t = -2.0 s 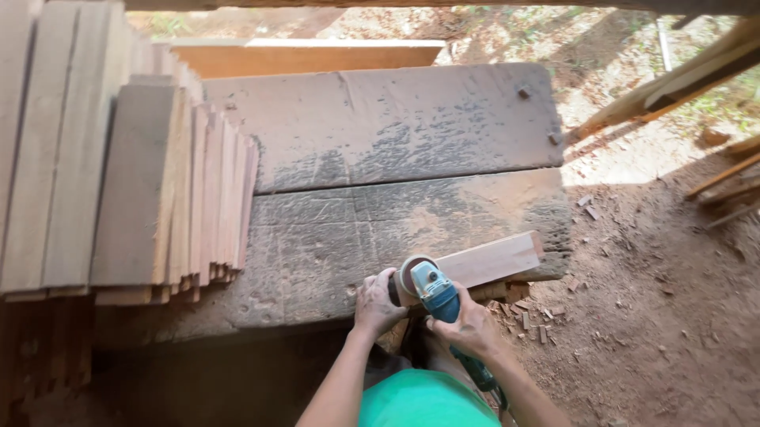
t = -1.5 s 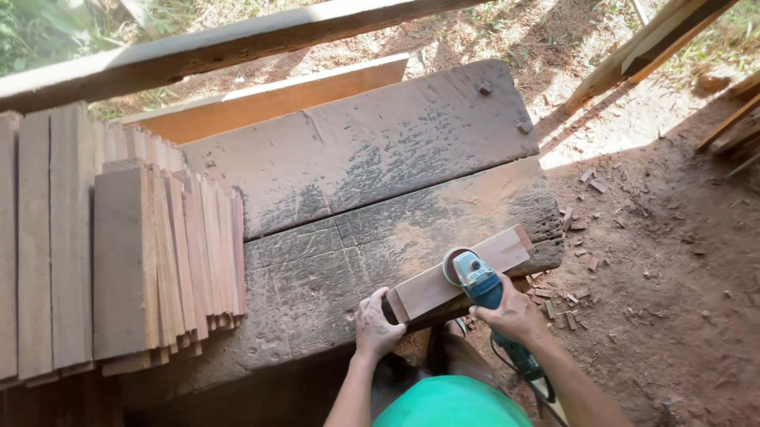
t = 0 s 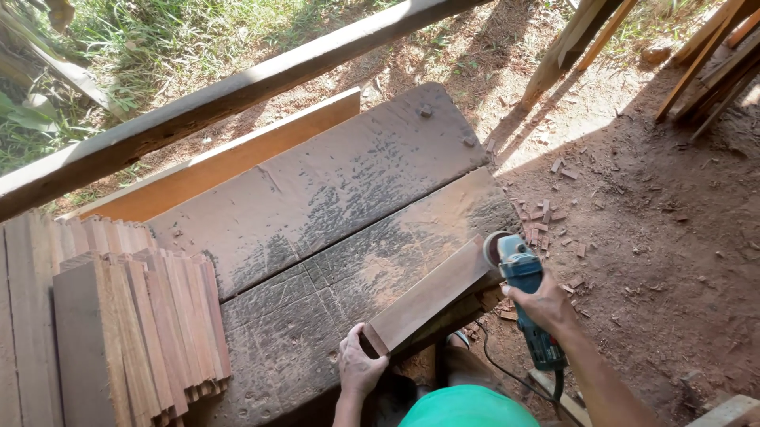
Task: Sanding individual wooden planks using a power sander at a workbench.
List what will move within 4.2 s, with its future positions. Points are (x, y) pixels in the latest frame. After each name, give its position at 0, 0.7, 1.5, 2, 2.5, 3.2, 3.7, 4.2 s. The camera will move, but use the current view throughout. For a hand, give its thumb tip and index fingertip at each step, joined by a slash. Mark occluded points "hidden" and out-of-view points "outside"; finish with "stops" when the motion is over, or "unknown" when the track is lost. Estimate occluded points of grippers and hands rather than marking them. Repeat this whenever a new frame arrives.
blue corded disc sander: (527, 293) (490, 310) (445, 351) (429, 367) (456, 332) (415, 351) (451, 327) (495, 300)
right hand: (508, 292)/(528, 276) (471, 317)/(489, 279) (426, 368)/(436, 324) (413, 388)/(419, 335) (436, 344)/(452, 300) (398, 370)/(405, 318) (435, 340)/(445, 288) (478, 311)/(493, 275)

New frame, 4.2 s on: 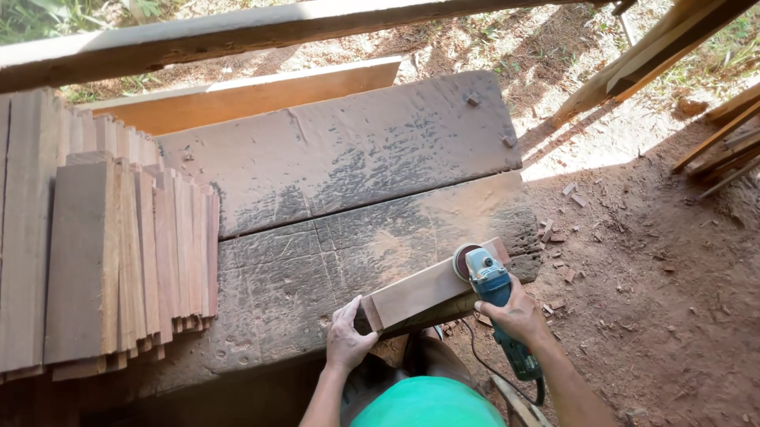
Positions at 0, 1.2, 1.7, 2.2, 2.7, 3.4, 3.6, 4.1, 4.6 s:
blue corded disc sander: (500, 302) (509, 303) (484, 304) (486, 307) (496, 300) (491, 306) (522, 300) (509, 311) (465, 325)
left hand: (372, 333)/(358, 297) (394, 317)/(384, 277) (392, 316)/(383, 275) (382, 325)/(366, 284) (374, 324)/(362, 285) stops
right hand: (482, 308)/(502, 278) (493, 303)/(515, 275) (469, 307)/(489, 275) (471, 313)/(490, 281) (481, 304)/(500, 275) (476, 311)/(496, 278) (504, 296)/(527, 274) (491, 314)/(513, 283) (447, 335)/(463, 293)

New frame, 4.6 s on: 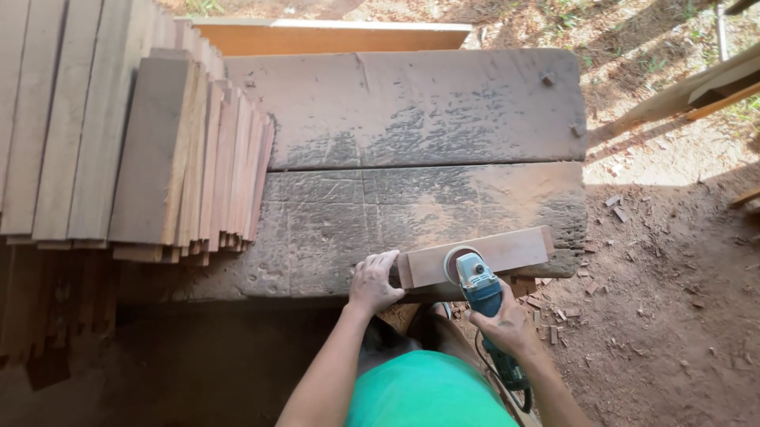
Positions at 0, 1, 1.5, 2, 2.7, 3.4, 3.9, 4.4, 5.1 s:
short wooden plank with notched ends: (474, 257) (472, 260) (471, 262) (474, 261) (471, 251) (484, 258) (477, 253) (489, 248) (474, 250)
blue corded disc sander: (490, 311) (462, 302) (529, 290) (590, 293) (586, 350) (585, 345) (579, 347) (564, 315) (549, 285)
left hand: (400, 288)/(396, 251) (399, 292)/(393, 254) (397, 292)/(393, 254) (400, 291)/(394, 254) (432, 290)/(419, 257) (453, 282)/(452, 247) (448, 270)/(433, 240) (433, 269)/(437, 236) (409, 286)/(403, 247)
right hand: (471, 315)/(494, 280) (447, 308)/(464, 273) (511, 289)/(538, 266) (574, 284)/(596, 280) (576, 337)/(585, 342) (571, 336)/(584, 337) (567, 339)/(579, 338) (543, 310)/(567, 293) (524, 278)/(554, 262)

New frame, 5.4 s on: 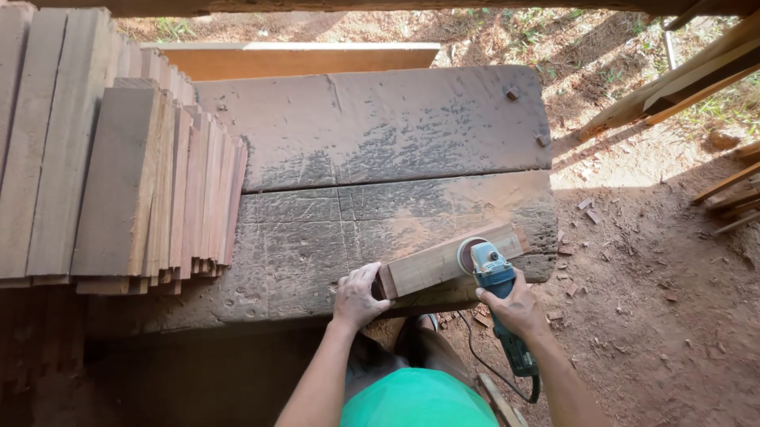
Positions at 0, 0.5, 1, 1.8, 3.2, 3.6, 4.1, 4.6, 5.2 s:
short wooden plank with notched ends: (452, 261) (449, 261) (446, 263) (451, 264) (438, 263) (442, 262) (441, 264) (446, 263) (426, 267)
blue corded disc sander: (500, 298) (462, 311) (431, 321) (498, 296) (507, 285) (470, 295) (430, 305) (448, 303) (492, 288)
left hand: (388, 303)/(379, 264) (385, 304)/(376, 265) (386, 301)/(374, 265) (381, 302)/(375, 264) (376, 300)/(369, 263) (375, 302)/(367, 266) (377, 306)/(369, 269) (381, 306)/(373, 268) (370, 306)/(359, 271)
right hand: (473, 294)/(500, 273) (440, 312)/(463, 284) (406, 327)/(426, 295) (474, 294)/(498, 271) (486, 283)/(510, 264) (448, 297)/(473, 267) (403, 311)/(426, 276) (422, 303)/(445, 275) (475, 287)/(496, 264)

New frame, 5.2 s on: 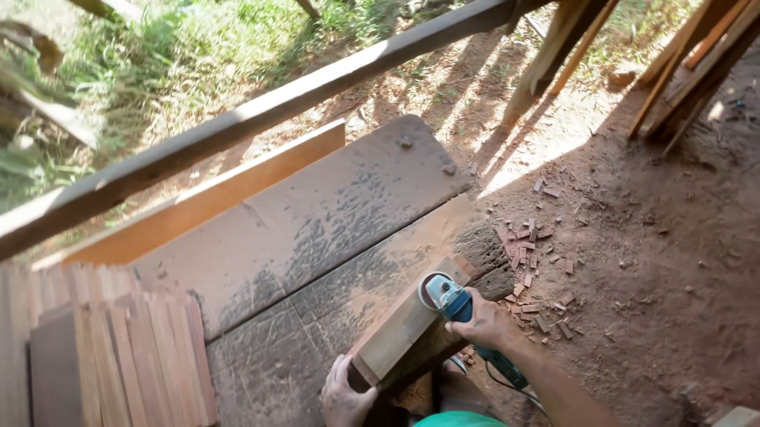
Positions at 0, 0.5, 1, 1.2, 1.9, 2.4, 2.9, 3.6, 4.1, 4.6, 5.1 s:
short wooden plank with notched ends: (411, 323) (400, 324) (402, 320) (401, 319) (399, 320) (406, 312) (372, 320) (368, 346) (420, 333) (423, 334) (426, 328)
blue corded disc sander: (470, 320) (476, 306) (451, 327) (460, 320) (478, 311) (523, 310) (564, 345) (576, 361) (516, 352) (491, 331) (469, 347)
left hand: (375, 386)/(349, 357) (369, 390)/(342, 359) (370, 389)/(341, 359) (370, 389)/(341, 358) (369, 388)/(342, 357) (389, 376)/(351, 334) (398, 379)/(348, 373) (341, 350)/(348, 321) (416, 360)/(392, 318) (378, 401)/(360, 374) (383, 402)/(365, 370)
right hand: (453, 327)/(465, 294) (459, 310)/(474, 277) (442, 334)/(448, 296) (450, 330)/(456, 293) (462, 319)/(473, 284) (506, 302)/(520, 290) (548, 341)/(567, 334) (560, 366)/(580, 353) (496, 353)/(511, 329) (470, 334)/(485, 308) (440, 361)/(456, 319)

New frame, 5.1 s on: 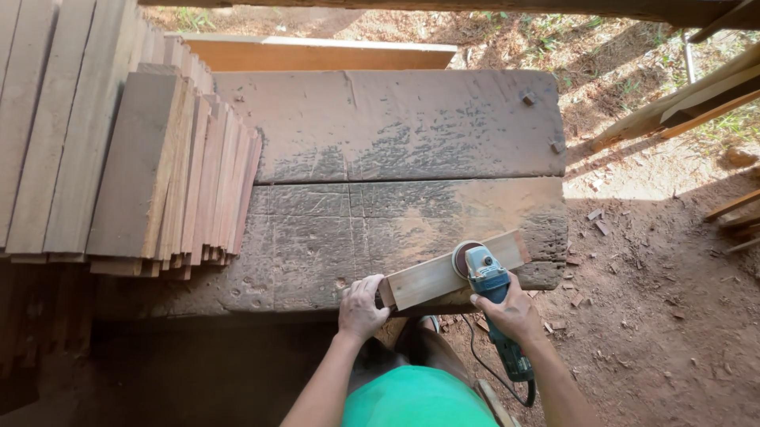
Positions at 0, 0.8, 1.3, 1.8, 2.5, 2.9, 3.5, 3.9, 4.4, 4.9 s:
blue corded disc sander: (496, 302) (438, 321) (433, 324) (493, 309) (563, 303) (532, 307) (495, 320) (439, 332) (484, 325) (513, 319)
right hand: (466, 299)/(493, 276) (412, 324)/(436, 292) (412, 329)/(431, 293) (474, 308)/(497, 275) (547, 289)/(573, 286) (515, 298)/(539, 281) (474, 317)/(496, 292) (422, 338)/(439, 304) (466, 325)/(483, 298) (499, 319)/(517, 293)

